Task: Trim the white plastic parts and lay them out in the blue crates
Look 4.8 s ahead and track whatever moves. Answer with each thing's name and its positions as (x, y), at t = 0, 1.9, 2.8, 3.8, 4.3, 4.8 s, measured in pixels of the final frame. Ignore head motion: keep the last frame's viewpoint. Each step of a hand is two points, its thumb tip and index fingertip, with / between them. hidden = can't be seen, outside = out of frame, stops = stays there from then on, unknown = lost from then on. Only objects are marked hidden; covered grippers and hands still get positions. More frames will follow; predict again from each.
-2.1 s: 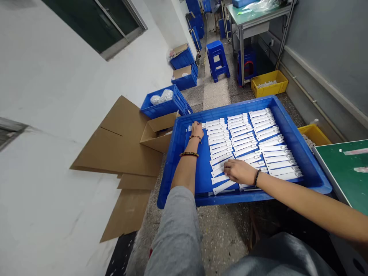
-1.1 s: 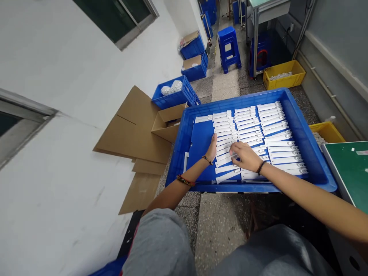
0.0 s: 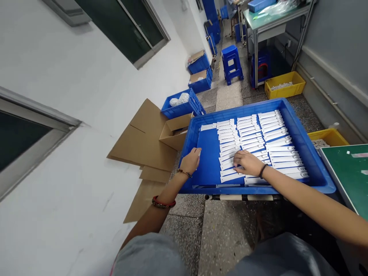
left hand: (199, 156)/(203, 151) outside outside unknown

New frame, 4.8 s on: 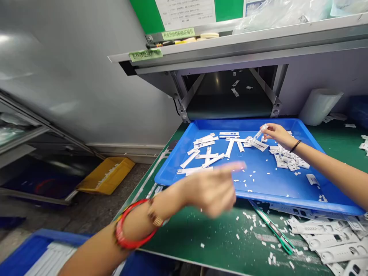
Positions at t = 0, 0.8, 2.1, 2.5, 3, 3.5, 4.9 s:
bunch of white slotted plastic strips: (260, 133) (250, 142) (255, 140) (256, 145) (260, 147) (268, 137) (266, 232)
right hand: (260, 130)/(259, 130) (247, 146)/(250, 150) (249, 147)/(252, 146) (247, 150)/(249, 150) (254, 144)/(252, 144) (259, 133)/(260, 135) (262, 240)/(265, 256)

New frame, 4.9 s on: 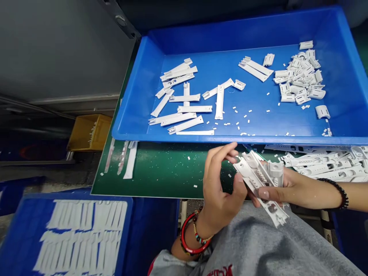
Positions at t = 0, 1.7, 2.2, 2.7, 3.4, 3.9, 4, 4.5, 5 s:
bunch of white slotted plastic strips: (262, 184) (245, 209) (236, 214) (246, 206) (235, 204) (232, 206) (231, 206) (229, 203) (233, 198)
white plastic strip: (220, 102) (220, 102) (220, 102) (220, 102) (210, 99) (199, 91) (199, 88) (210, 84) (210, 84)
white plastic strip: (217, 89) (217, 89) (217, 89) (217, 89) (223, 94) (221, 117) (221, 117) (218, 125) (217, 125)
right hand: (256, 196)/(256, 203) (228, 200)/(231, 205) (229, 213)/(218, 216) (235, 196)/(230, 196) (234, 195)/(227, 196) (233, 199)/(224, 196) (233, 199)/(224, 196) (231, 196)/(225, 194) (234, 193)/(227, 191)

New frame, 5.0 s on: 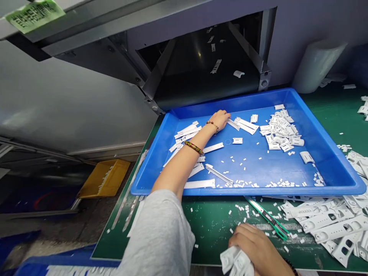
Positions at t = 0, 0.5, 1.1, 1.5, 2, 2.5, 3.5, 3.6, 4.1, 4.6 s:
bunch of white slotted plastic strips: (237, 263) (234, 262) (239, 269) (238, 269) (238, 270) (238, 271) (236, 264) (235, 264) (233, 261) (232, 260)
white plastic strip: (232, 123) (216, 143) (216, 143) (216, 143) hidden hidden hidden hidden hidden hidden
white plastic strip: (247, 123) (248, 124) (232, 134) (228, 133) (222, 145) (216, 147) stops
white plastic strip: (245, 128) (245, 128) (245, 128) (245, 128) (231, 133) (219, 134) stops
left hand: (225, 122)/(232, 121) (233, 125)/(241, 121) (222, 136)/(224, 137) (221, 135)/(220, 132) (219, 135)/(227, 134) (215, 135)/(221, 141) (295, 112)/(280, 109) (309, 123)/(295, 111) (309, 137)/(296, 121) (232, 90)/(236, 74)
right hand: (237, 256)/(232, 253) (230, 252)/(228, 251) (235, 254)/(232, 259) (233, 255)/(230, 256) (235, 257)/(231, 258) (234, 257)/(230, 258) (228, 259)/(227, 253) (228, 257)/(227, 251) (231, 259)/(226, 250) (228, 252)/(227, 250)

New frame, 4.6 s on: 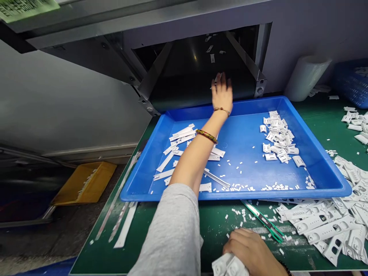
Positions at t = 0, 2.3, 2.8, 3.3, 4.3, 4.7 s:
bunch of white slotted plastic strips: (229, 267) hidden (251, 269) (246, 265) (244, 268) (245, 269)
white plastic strip with windows: (218, 78) (252, 249) hidden hidden hidden hidden
left hand: (230, 96)/(233, 80) (248, 268)/(238, 249) (196, 157)/(200, 147) (170, 180)/(167, 172) (172, 173)/(163, 174) (165, 170)/(162, 173)

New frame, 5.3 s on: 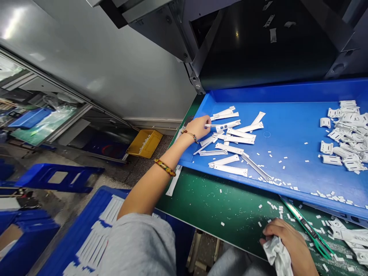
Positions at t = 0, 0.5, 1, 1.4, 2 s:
bunch of white slotted plastic strips: (278, 255) (306, 248) (285, 233) (299, 250) (281, 253)
white plastic strip with windows: (225, 126) (234, 172) hidden hidden hidden
left hand: (209, 129)/(211, 127) (228, 164)/(222, 165) (271, 230)/(266, 221) (266, 187)/(272, 188) (220, 124)/(222, 120)
right hand: (263, 236)/(261, 237) (272, 226)/(275, 226) (261, 229)/(262, 219) (268, 229)/(271, 232) (267, 245)/(264, 241)

